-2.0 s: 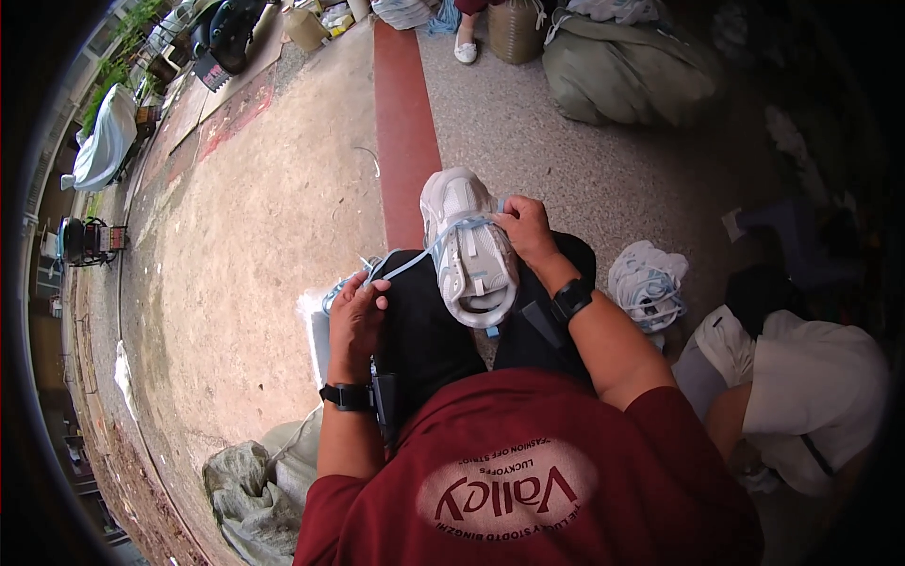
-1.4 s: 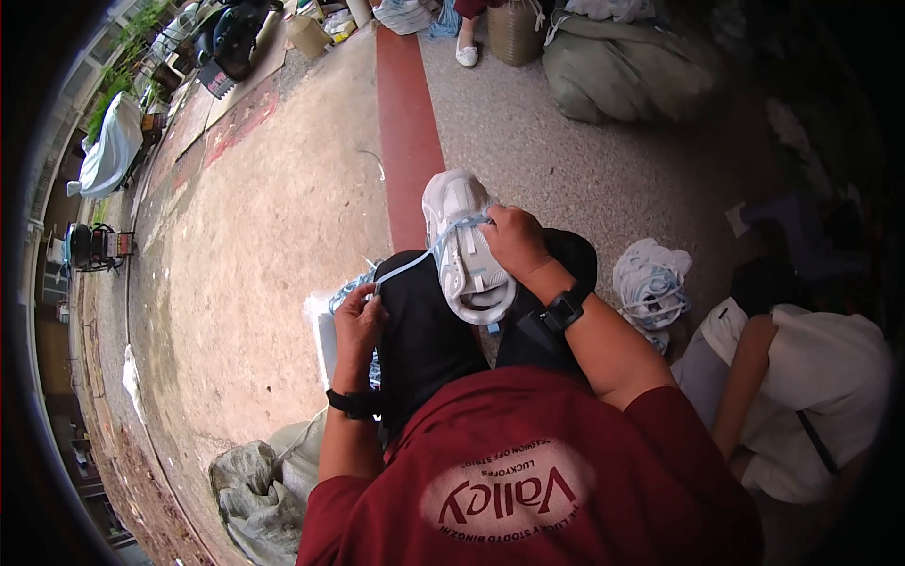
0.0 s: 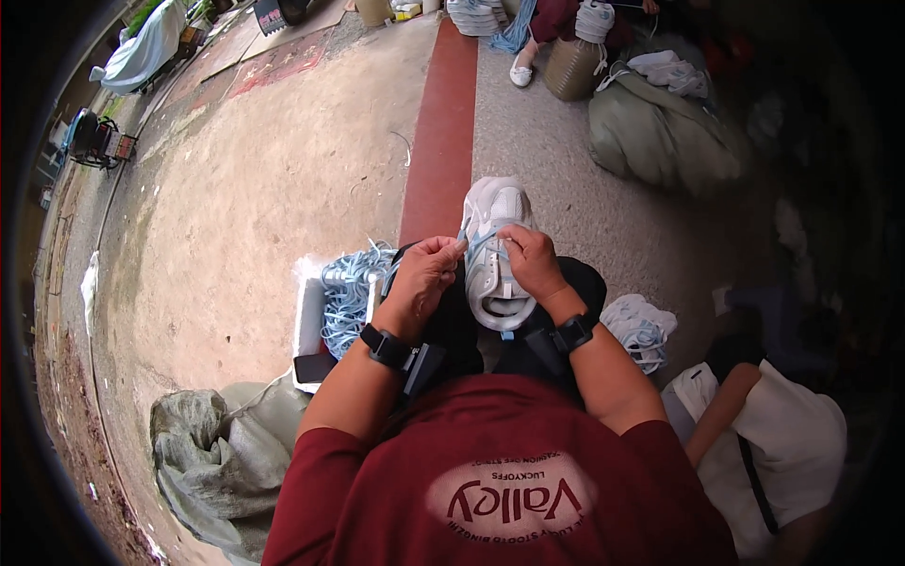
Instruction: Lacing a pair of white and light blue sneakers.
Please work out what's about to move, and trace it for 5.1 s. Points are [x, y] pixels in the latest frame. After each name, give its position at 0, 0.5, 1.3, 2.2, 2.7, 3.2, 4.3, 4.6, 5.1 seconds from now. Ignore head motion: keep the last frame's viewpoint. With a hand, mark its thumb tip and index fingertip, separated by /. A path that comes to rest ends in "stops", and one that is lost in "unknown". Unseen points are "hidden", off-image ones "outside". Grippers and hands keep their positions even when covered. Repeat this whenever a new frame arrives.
light blue shoelace: [481, 242] [494, 227] [491, 219] [483, 222] [529, 245] [512, 235] [500, 236] stops
left hand: [458, 243]/[456, 251] [486, 223]/[482, 224] [498, 247]/[492, 245] [477, 245]/[478, 241] [495, 234]/[488, 230] [415, 238]/[411, 238] [484, 251]/[476, 245] [483, 250]/[474, 247] [483, 243]/[473, 245]
right hand: [504, 239]/[502, 237] [503, 251]/[500, 230] [501, 238]/[500, 233] [489, 245]/[490, 242] [624, 258]/[612, 278] [674, 260]/[669, 275] [530, 231]/[526, 230] [527, 243]/[531, 244] [539, 243]/[544, 244]

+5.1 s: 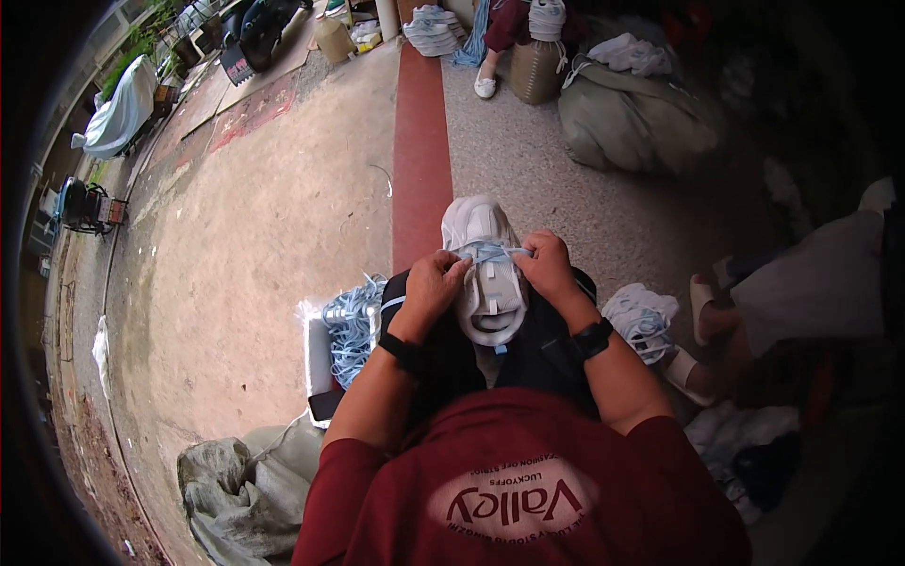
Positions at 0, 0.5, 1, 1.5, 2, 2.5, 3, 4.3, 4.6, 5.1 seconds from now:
light blue shoelace: [484, 252] [486, 248] [476, 255] [477, 258] [485, 255] [495, 255] [490, 249] [460, 258] [475, 251] [453, 255]
left hand: [466, 263]/[458, 266] [466, 263]/[458, 266] [437, 269]/[431, 279] [396, 288]/[390, 299] [387, 294]/[383, 303] [480, 264]/[476, 252] [473, 271]/[487, 254] [259, 370]/[259, 376] [269, 370]/[269, 374] [316, 373]/[317, 383]
right hand: [520, 254]/[525, 255] [512, 235]/[514, 237] [504, 265]/[518, 263] [559, 271]/[563, 275] [655, 311]/[658, 313] [524, 286]/[526, 268] [524, 277]/[510, 258] [695, 305]/[692, 306] [730, 365]/[729, 369] [688, 359]/[689, 364]

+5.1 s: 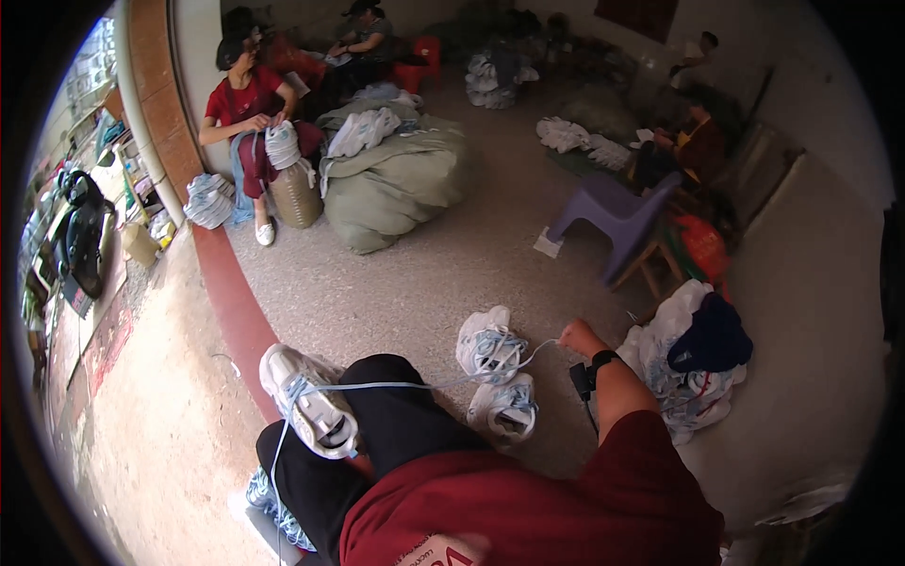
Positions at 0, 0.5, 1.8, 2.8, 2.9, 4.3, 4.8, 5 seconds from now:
light blue shoelace: [298, 389] [312, 378] [311, 373] [309, 375] [309, 374] [308, 374] [305, 383] [309, 376]
left hand: [265, 534]/[271, 541] [314, 426]/[315, 431] [300, 399]/[297, 409] [303, 388]/[305, 394] [303, 388]/[305, 394] [319, 393]/[313, 393] [310, 398]/[308, 396] [310, 392]/[307, 394]
right hand: [563, 342]/[568, 344] [358, 384]/[363, 381] [332, 362]/[339, 360] [334, 377]/[337, 377] [332, 379]/[334, 379] [319, 387]/[317, 385] [317, 386]/[320, 388] [365, 312]/[369, 325]

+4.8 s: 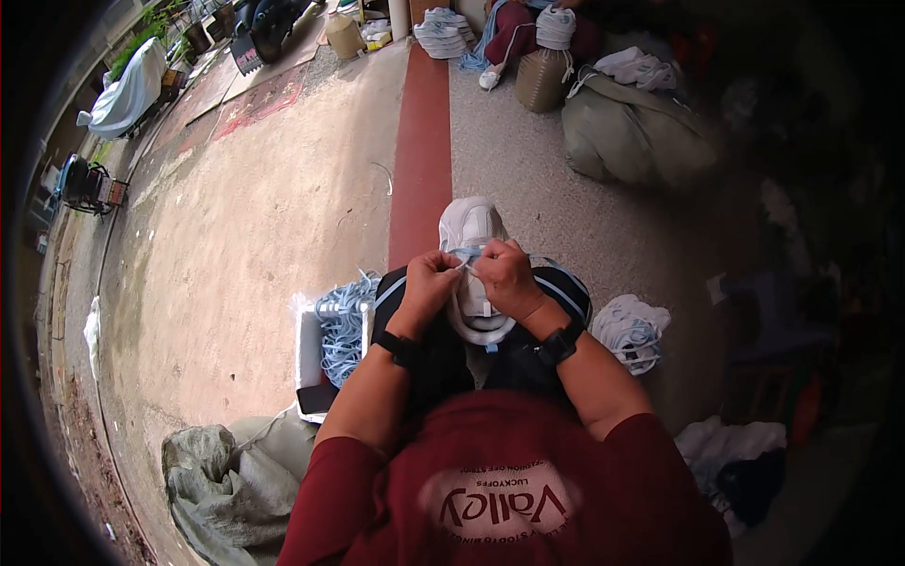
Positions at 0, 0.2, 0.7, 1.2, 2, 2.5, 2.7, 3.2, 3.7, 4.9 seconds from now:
light blue shoelace: [470, 256] [485, 255] [532, 274] [500, 252] [481, 260] [479, 265] [481, 252] [481, 260] stops
left hand: [461, 272]/[460, 269] [467, 267]/[462, 267] [529, 264]/[533, 264] [493, 269]/[494, 267] [465, 288]/[457, 288] [471, 282]/[464, 283] [416, 234]/[423, 239] [238, 342]/[241, 350] [428, 270]/[420, 258] [456, 252]/[451, 256]
right hand: [484, 268]/[485, 271] [591, 235]/[586, 249] [562, 251]/[552, 266] [506, 275]/[510, 266] [486, 239]/[486, 238] [481, 254]/[472, 259] [538, 229]/[527, 251] [726, 315]/[713, 330] [544, 257]/[546, 249] [528, 270]/[532, 266]

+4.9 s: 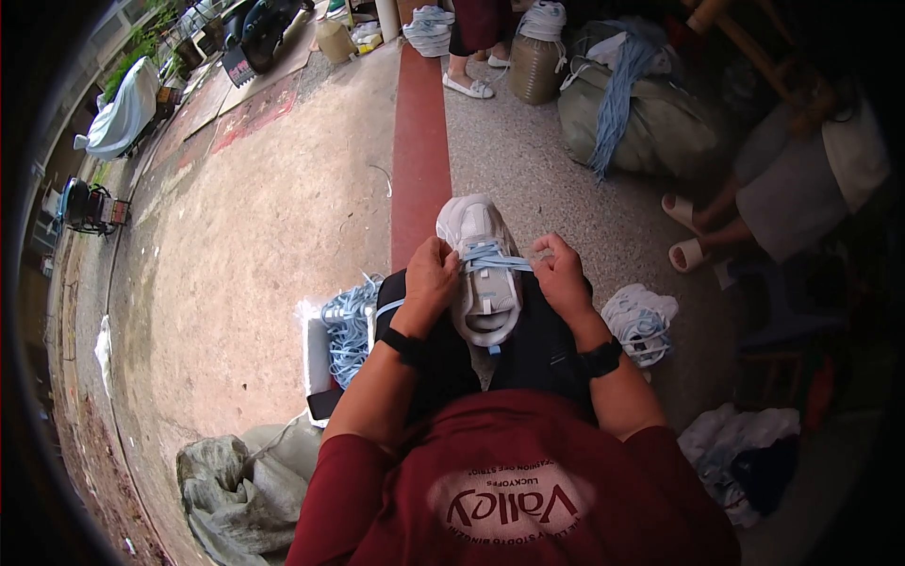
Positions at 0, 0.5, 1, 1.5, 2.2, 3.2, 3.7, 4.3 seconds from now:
left hand: [453, 253]/[449, 257] [483, 270]/[473, 267] [433, 238]/[438, 247] [278, 296]/[273, 302] [461, 277]/[464, 272] [265, 401]/[265, 401] [312, 361]/[309, 367] [455, 269]/[451, 271]
right hand: [526, 266]/[530, 262] [505, 318]/[501, 307] [548, 293]/[550, 281] [606, 264]/[607, 265] [505, 266]/[509, 257] [694, 326]/[694, 331] [671, 345]/[677, 348] [513, 254]/[514, 256]

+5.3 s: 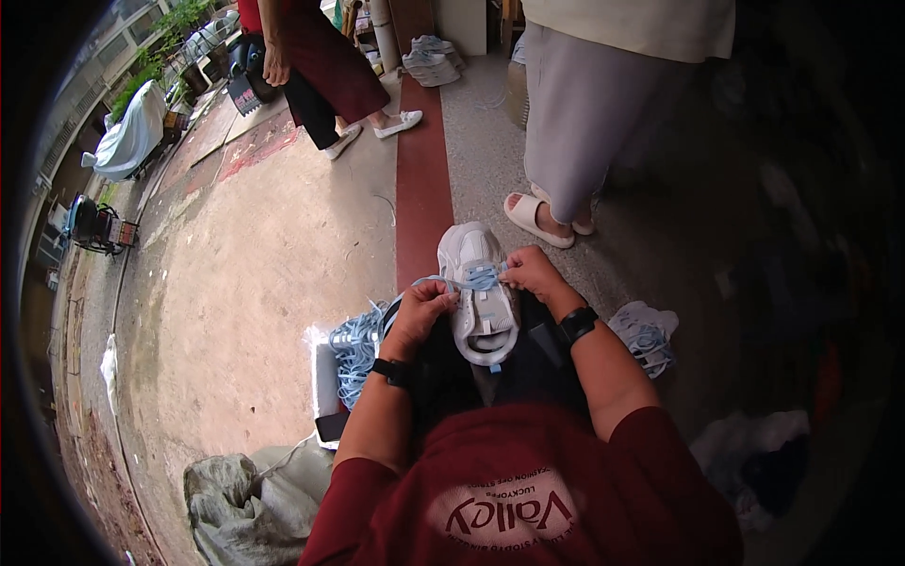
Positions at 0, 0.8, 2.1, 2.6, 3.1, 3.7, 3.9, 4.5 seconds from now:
left hand: [454, 295]/[454, 296] [459, 288]/[456, 295] [476, 303]/[470, 297] [461, 301]/[460, 296] [468, 297]/[459, 294] [490, 307]/[492, 308] [473, 318]/[474, 317] [475, 301]/[473, 301]
right hand: [499, 278]/[508, 277] [510, 290]/[509, 286] [479, 295]/[479, 291] [469, 299]/[470, 299] [569, 254]/[565, 269] [500, 290]/[508, 287] [508, 290]/[504, 280] [498, 304]/[495, 306]

